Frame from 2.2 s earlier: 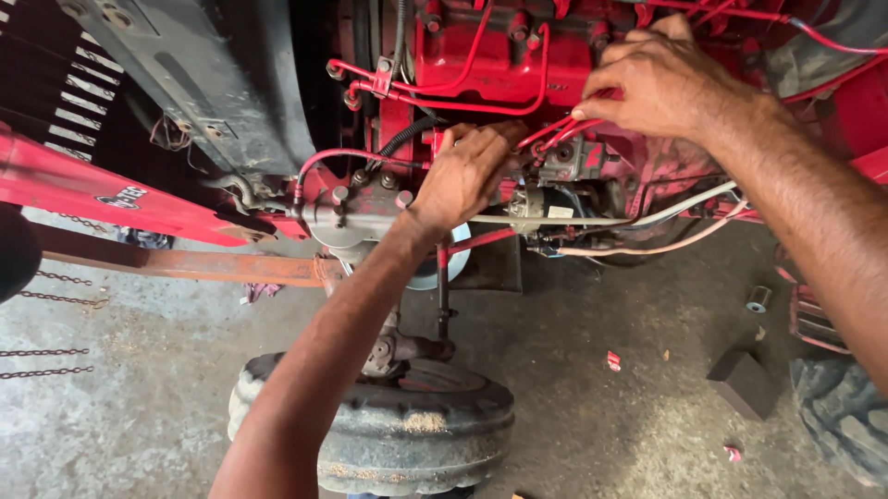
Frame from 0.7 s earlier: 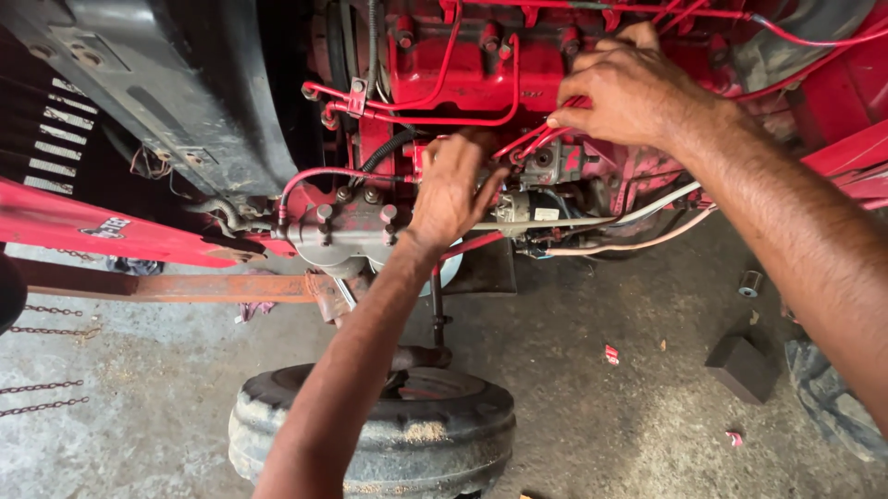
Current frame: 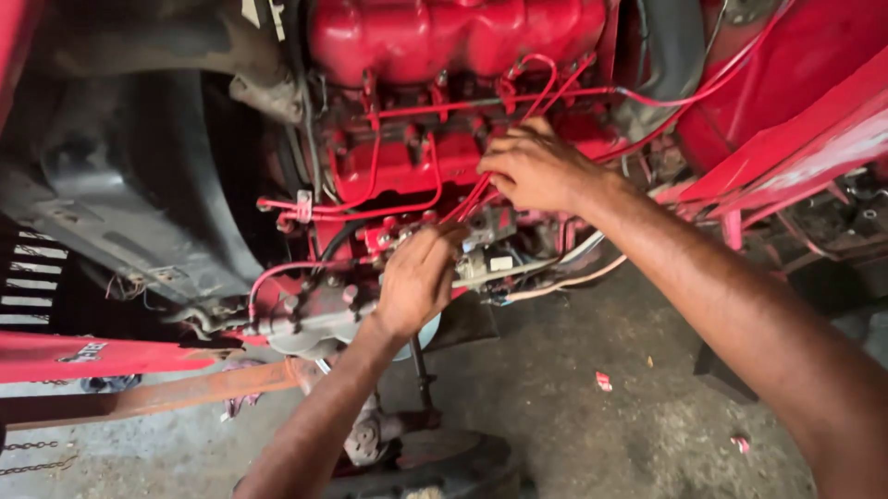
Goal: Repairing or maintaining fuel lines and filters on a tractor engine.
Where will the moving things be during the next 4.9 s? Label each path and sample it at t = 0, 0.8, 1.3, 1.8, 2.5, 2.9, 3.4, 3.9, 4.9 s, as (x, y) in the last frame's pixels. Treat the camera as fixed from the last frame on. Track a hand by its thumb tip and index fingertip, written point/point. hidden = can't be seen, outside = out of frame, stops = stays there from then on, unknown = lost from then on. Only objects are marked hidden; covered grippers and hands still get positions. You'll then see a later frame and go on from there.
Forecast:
red fuel injector pipe pair with hooked end: (484, 182) (525, 126) (518, 128) (516, 126) (543, 96) (538, 97) (533, 96) (537, 98) (548, 105)
left hand: (448, 254)/(464, 224) (529, 61)/(524, 53) (527, 61)/(510, 50) (520, 71)/(509, 58) (538, 102)/(522, 109) (533, 99)/(519, 105) (532, 100)/(521, 111) (534, 101)/(526, 112) (538, 128)/(531, 115)
right hand: (499, 182)/(486, 169) (586, 57)/(575, 46) (564, 65)/(583, 51) (568, 66)/(583, 43) (568, 67)/(577, 49) (570, 67)/(585, 50) (498, 72)/(522, 62) (493, 76)/(510, 61) (502, 80)/(513, 57)

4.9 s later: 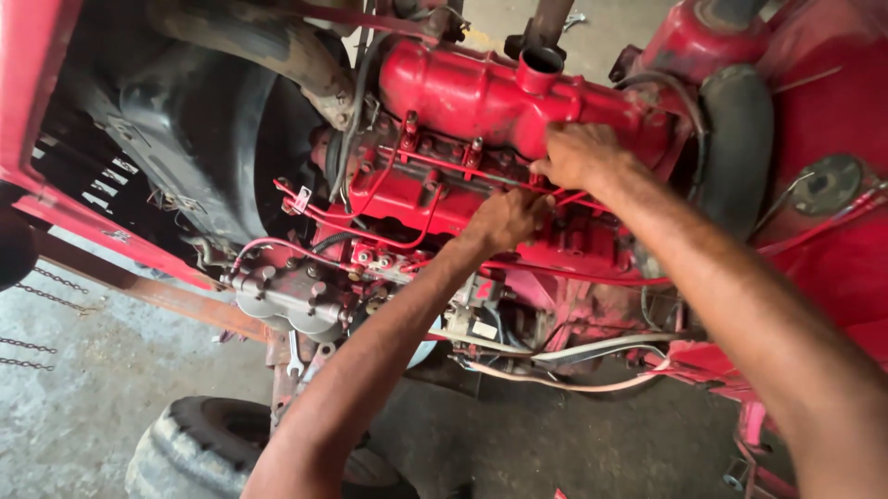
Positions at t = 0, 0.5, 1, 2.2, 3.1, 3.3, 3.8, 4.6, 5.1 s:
red fuel injector pipe pair with hooked end: (558, 200) (555, 202) (574, 192) (494, 221) stops
red fuel injector pipe pair with metal clamp: (350, 223) (350, 223) (350, 223) (377, 224) (437, 220) (443, 224) (436, 204) (377, 231) (376, 246)
left hand: (546, 216)/(547, 202) (553, 197)/(548, 214) (572, 201)/(582, 176) (357, 198)/(349, 204) (434, 225)/(433, 227) (438, 231)/(436, 234) (338, 269)/(353, 238) (330, 264)/(330, 247) (330, 269)/(325, 250)
right hand: (532, 160)/(556, 143) (534, 150)/(557, 156) (636, 156)/(628, 146) (427, 205)/(427, 205) (479, 158)/(487, 157) (480, 164)/(491, 162) (362, 246)/(359, 219) (353, 274)/(358, 254) (350, 276)/(366, 257)

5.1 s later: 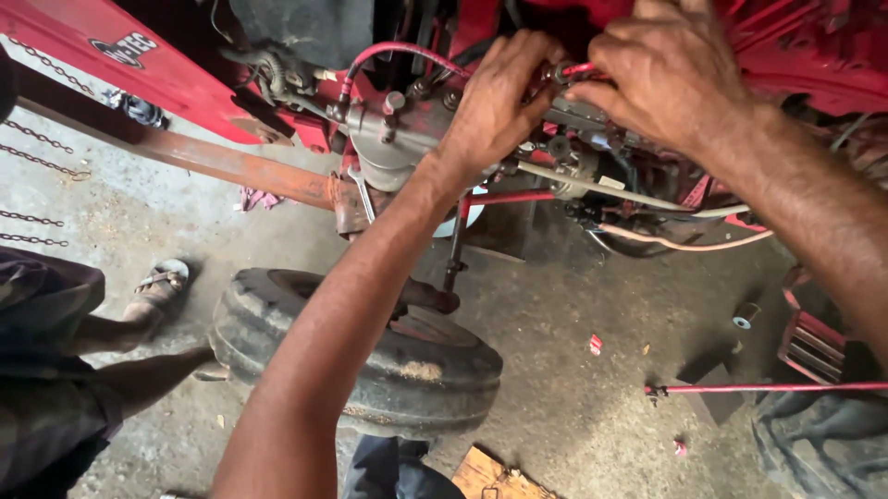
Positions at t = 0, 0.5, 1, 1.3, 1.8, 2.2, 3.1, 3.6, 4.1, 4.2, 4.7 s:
red fuel injector pipe pair with metal clamp: (742, 28) (740, 7) (736, 1) outside (744, 8) (737, 9) (737, 15) (747, 16) (747, 21) (748, 19) (750, 9)
left hand: (552, 89)/(555, 54) (542, 87)/(545, 48) (534, 94)/(544, 39) (530, 84)/(544, 25) (513, 85)/(543, 28) (516, 84)/(545, 32) (519, 90)/(550, 29) (540, 103)/(564, 42) (564, 91)/(566, 45) (562, 87)/(560, 52) (563, 86)/(575, 53)
right hand: (577, 101)/(612, 69) (560, 103)/(578, 54) (538, 78)/(562, 43) (544, 83)/(566, 56) (543, 93)/(560, 49) (541, 93)/(563, 56) (547, 92)/(567, 57) (576, 104)/(593, 66) (575, 102)/(600, 61) (573, 100)/(601, 61) (586, 96)/(600, 53)

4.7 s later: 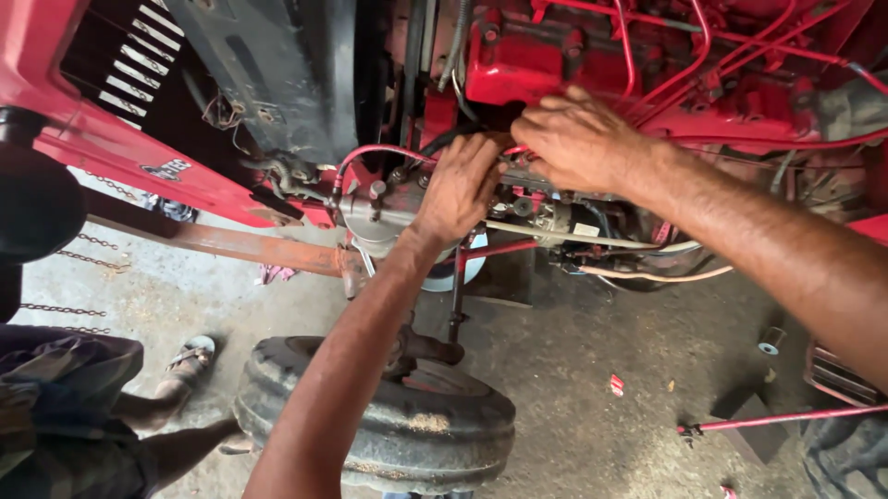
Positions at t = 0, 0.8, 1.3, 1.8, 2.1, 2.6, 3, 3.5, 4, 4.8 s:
red fuel injector pipe pair with metal clamp: (635, 98) (631, 103) (627, 95) (627, 101) (628, 100) (629, 105) (625, 102) (627, 103) (609, 125) (613, 113)
left hand: (502, 168)/(506, 143) (491, 176)/(500, 133) (487, 185)/(497, 134) (486, 185)/(501, 133) (490, 185)/(504, 135) (491, 186)/(508, 137) (497, 178)/(504, 136) (510, 168)/(511, 142) (530, 79)/(553, 60) (581, 55)/(583, 44)
right hand: (527, 171)/(534, 136) (518, 174)/(523, 135) (515, 173)/(524, 136) (540, 163)/(553, 151) (529, 165)/(530, 158) (516, 168)/(521, 160) (515, 169)/(524, 156) (557, 168)/(565, 157) outside outside

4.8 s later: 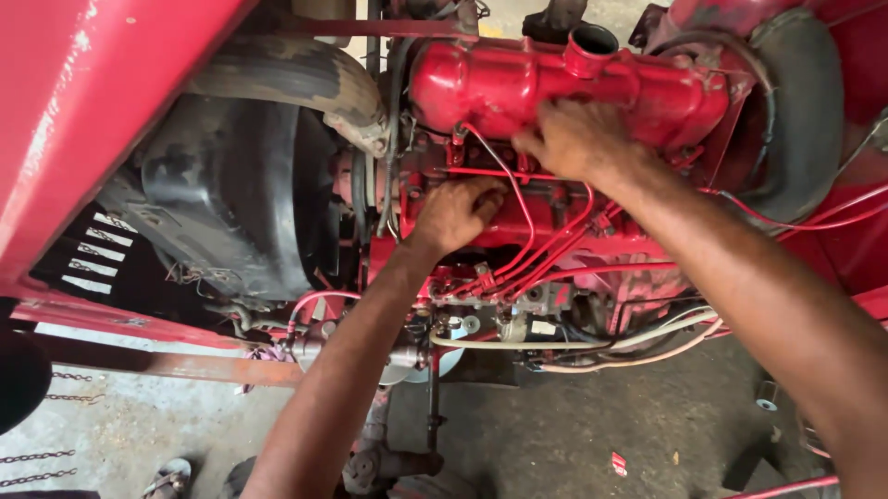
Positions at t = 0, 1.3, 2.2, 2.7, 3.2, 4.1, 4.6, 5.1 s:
right hand: (522, 139)/(554, 136) (523, 146)/(549, 136) (522, 139)/(555, 139) (520, 136)/(554, 145) (522, 144)/(551, 137) (452, 148)/(464, 134) (441, 139)/(472, 140) (443, 141)/(468, 127)

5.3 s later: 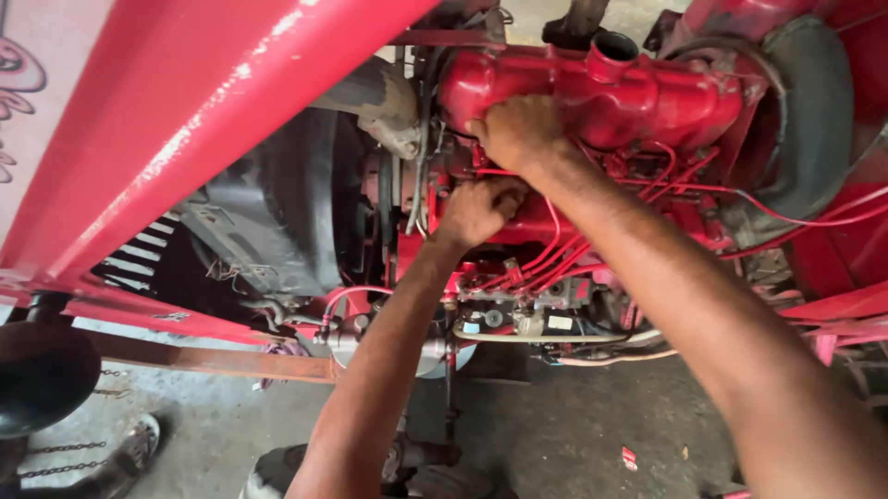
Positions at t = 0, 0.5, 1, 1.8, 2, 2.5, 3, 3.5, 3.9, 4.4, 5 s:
red fuel injector pipe pair with hooked end: (580, 252) (580, 252) (580, 252) (580, 252) (580, 252) (723, 196) (755, 186) (712, 174) (704, 177) (665, 211) hidden
left hand: (518, 197)/(525, 186) (516, 198)/(524, 189) (520, 198)/(527, 186) (523, 202)/(530, 197) (528, 190)/(533, 206) (681, 210)/(661, 213) (691, 199)/(678, 187) (701, 182)/(695, 176) (703, 193)/(700, 184) (639, 319)/(636, 295) outside
right hand: (472, 129)/(499, 127) (473, 130)/(500, 129) (532, 112)/(540, 112) (616, 106)/(629, 109) (643, 153)/(659, 142) (620, 136)/(644, 139) (711, 106)/(711, 103) (701, 157)/(712, 146) (706, 159)/(723, 140) (691, 395)/(653, 359) outside

